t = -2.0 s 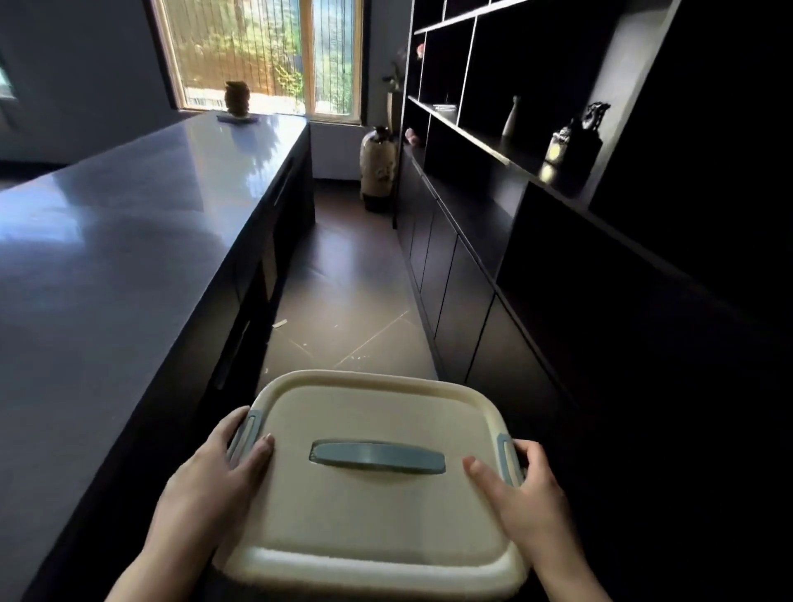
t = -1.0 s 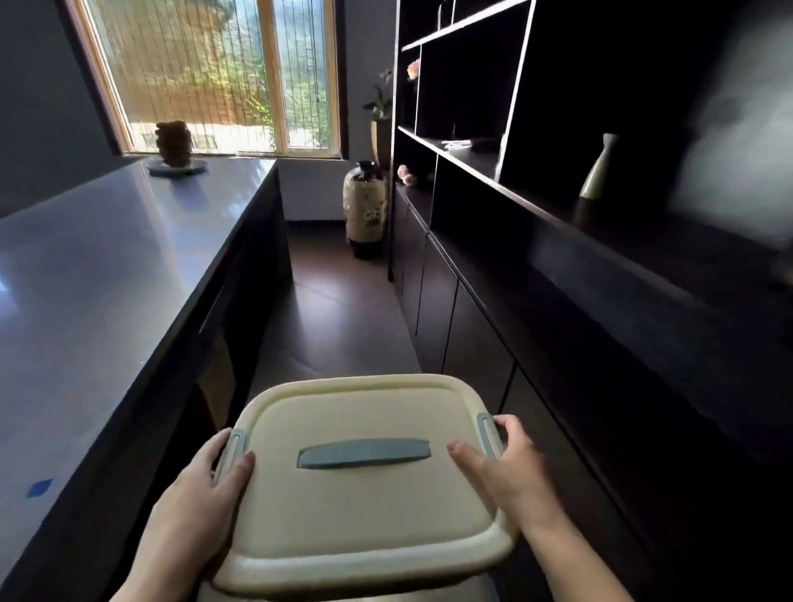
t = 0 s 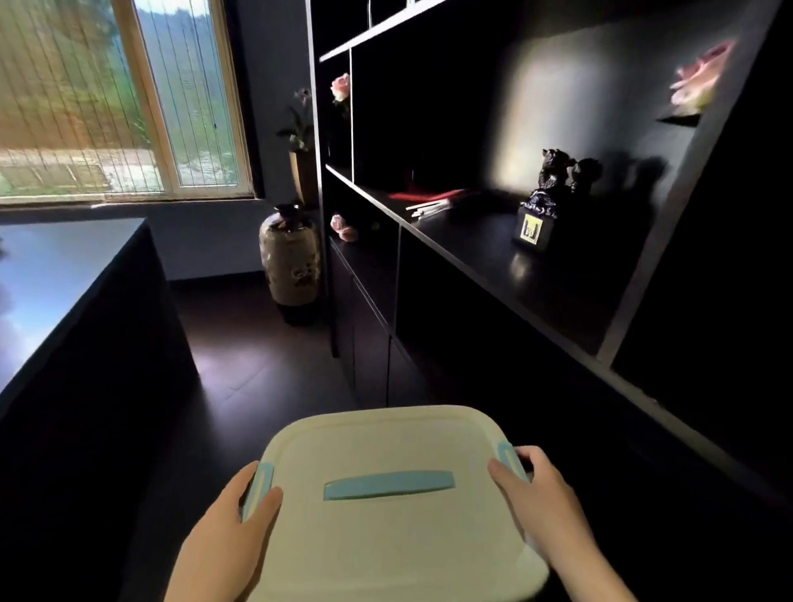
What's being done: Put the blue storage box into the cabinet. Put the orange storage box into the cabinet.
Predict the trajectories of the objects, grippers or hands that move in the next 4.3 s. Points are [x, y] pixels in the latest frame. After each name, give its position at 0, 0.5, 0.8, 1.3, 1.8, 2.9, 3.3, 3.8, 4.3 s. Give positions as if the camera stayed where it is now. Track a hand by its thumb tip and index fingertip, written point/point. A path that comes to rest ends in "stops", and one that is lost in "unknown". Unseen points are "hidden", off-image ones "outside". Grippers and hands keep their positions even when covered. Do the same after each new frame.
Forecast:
blue storage box: [392, 506] [428, 364] [457, 361] [460, 343] [443, 321] hidden hidden hidden hidden
left hand: [277, 481]/[262, 456] [376, 329]/[368, 309] [418, 333]/[414, 315] [426, 317]/[429, 305] [430, 363]/[450, 370] unknown
right hand: [489, 458]/[504, 454] [504, 378]/[531, 393] [525, 390]/[549, 404] [524, 364]/[531, 375] [430, 425]/[462, 418] unknown

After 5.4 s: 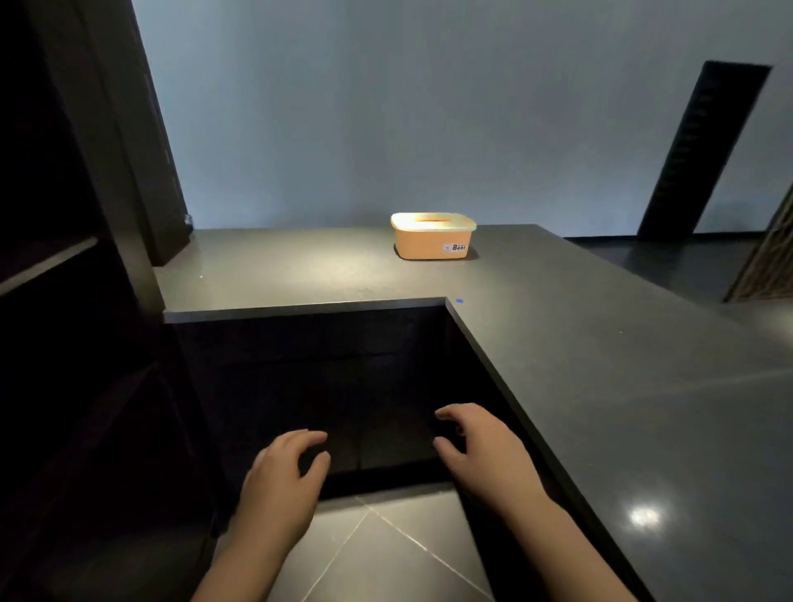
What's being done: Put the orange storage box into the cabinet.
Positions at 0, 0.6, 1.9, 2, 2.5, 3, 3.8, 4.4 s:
orange storage box: [432, 236] [432, 236] [428, 236] [429, 238] [434, 242] [486, 266] [584, 493] hidden
left hand: [325, 452]/[329, 429] [378, 284]/[381, 275] [411, 220]/[406, 216] [411, 220]/[407, 216] [406, 222]/[400, 218] [462, 238]/[459, 233] [592, 397]/[647, 385] unknown
right hand: [434, 436]/[431, 408] [441, 295]/[441, 286] [447, 223]/[455, 219] [449, 223]/[461, 218] [460, 223]/[476, 220] [525, 252]/[549, 251] [577, 528]/outside unknown

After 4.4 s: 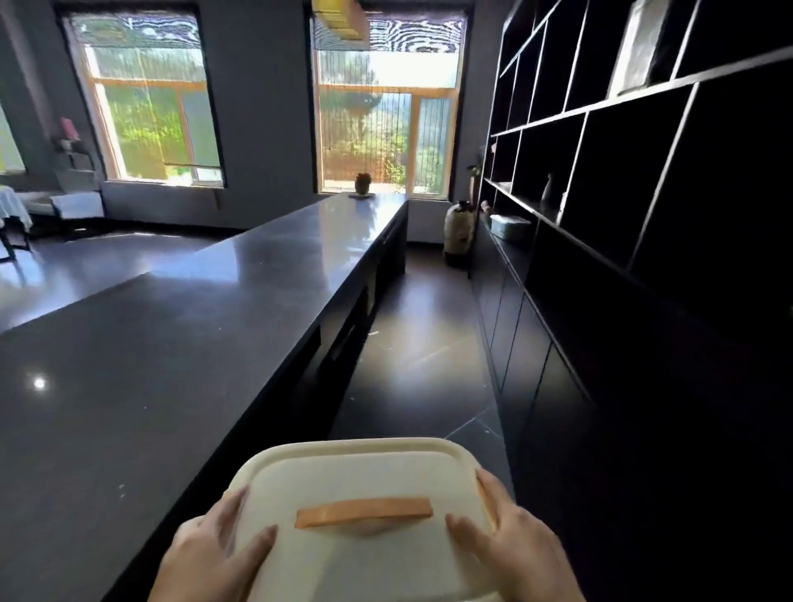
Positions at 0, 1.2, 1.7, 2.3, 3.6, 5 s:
orange storage box: [364, 524] [434, 271] [428, 246] [459, 232] [510, 237] [518, 231]
left hand: [279, 528]/[250, 479] [404, 269]/[394, 259] [407, 237]/[400, 230] [442, 222]/[437, 217] [502, 228]/[505, 225] [482, 249]/[494, 244]
right hand: [450, 503]/[475, 445] [469, 264]/[480, 256] [454, 244]/[464, 239] [481, 229]/[488, 226] [514, 234]/[526, 235] [483, 252]/[495, 245]

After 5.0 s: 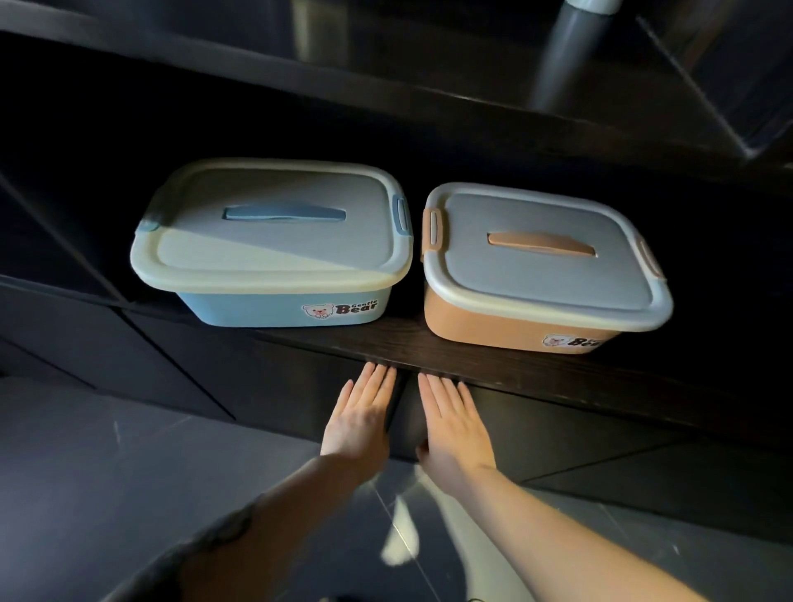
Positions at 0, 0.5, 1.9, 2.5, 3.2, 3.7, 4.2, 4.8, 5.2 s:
dark cabinet door: [527, 434] [532, 446] outside [610, 514] stops
dark cabinet door with wooden edge strip: [266, 379] [266, 379] [266, 379] [266, 379] [284, 397] [230, 416] [206, 445] [123, 478] [33, 521]
left hand: [373, 423]/[389, 362] [402, 463]/[403, 417] outside [384, 468]/[387, 425] [365, 437]/[339, 416] [322, 518]/[302, 485] outside/[189, 557] outside [139, 385]/[94, 338]
right hand: [421, 437]/[424, 370] [409, 451]/[420, 395] outside [451, 507]/[456, 448] [390, 425]/[403, 414] [337, 563]/[335, 537] outside outside [357, 360]/[371, 347]

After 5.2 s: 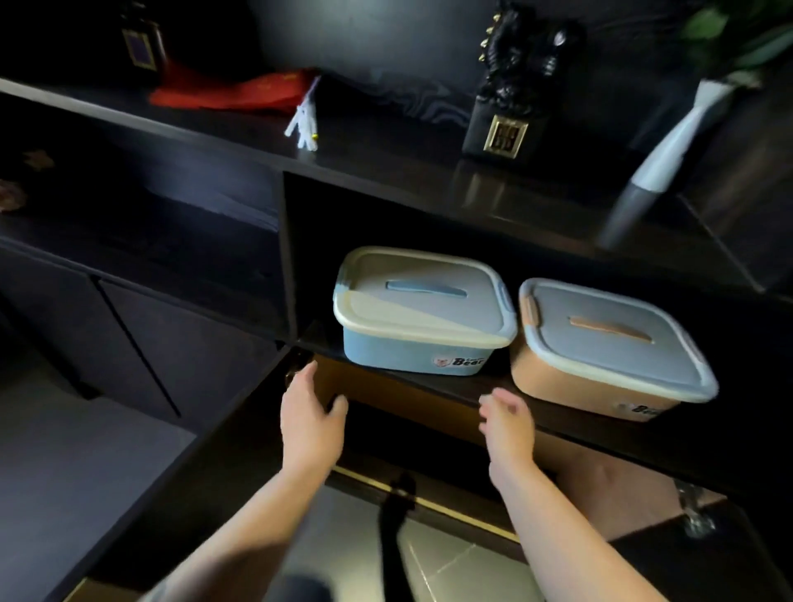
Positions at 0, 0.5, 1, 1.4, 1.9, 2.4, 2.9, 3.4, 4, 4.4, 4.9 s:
blue storage box: [423, 310] [423, 310] [405, 360] [375, 434] [372, 586] [394, 481] [402, 463] [400, 447] [409, 448] stops
left hand: [343, 397]/[316, 361] [347, 307]/[344, 310] [307, 386]/[315, 368] [295, 480]/[287, 456] outside [345, 499]/[341, 493] [366, 469]/[358, 448] [380, 480]/[382, 456] [392, 478]/[405, 451] [522, 407]/[533, 384] [529, 352]/[530, 317]
right hand: [482, 400]/[487, 393] [490, 330]/[495, 331] [488, 367]/[500, 390] [461, 424]/[468, 425] [441, 578]/[452, 588] [437, 492]/[447, 488] [433, 486]/[450, 472] [407, 484]/[393, 457] [455, 455]/[449, 422] [674, 436]/[671, 405] [659, 365]/[698, 355]

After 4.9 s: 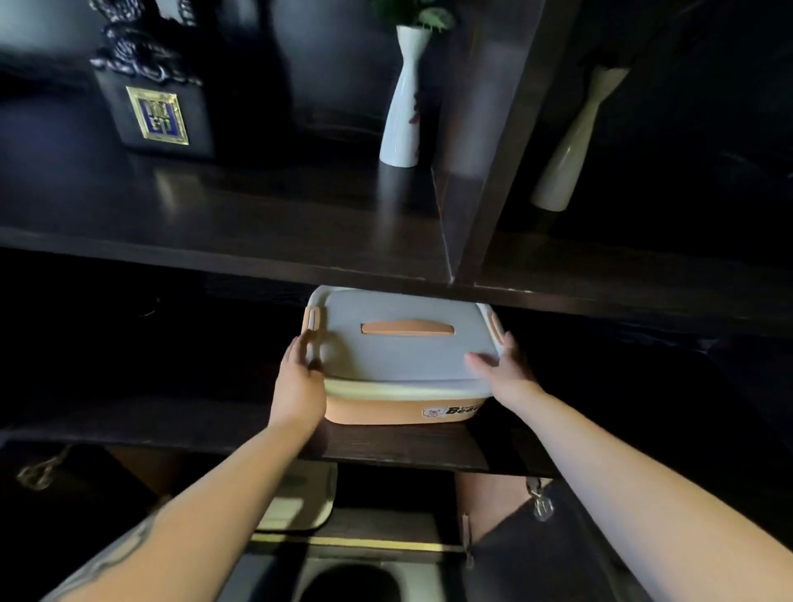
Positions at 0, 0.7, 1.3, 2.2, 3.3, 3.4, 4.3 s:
orange storage box: [404, 353] [366, 406] outside [410, 514] [380, 494] stops
dark cabinet door with wooden edge strip: [56, 521] [56, 521] [56, 521] [56, 521] [56, 521] [56, 521] outside
left hand: [310, 373]/[313, 329] [235, 424]/[235, 377] outside [374, 565]/[355, 515] [318, 577]/[306, 545] [293, 579]/[278, 547] outside
right hand: [465, 354]/[508, 332] [439, 421]/[477, 404] outside/[399, 568] [427, 547]/[444, 520] [337, 545]/[325, 515] [309, 545]/[294, 518] outside

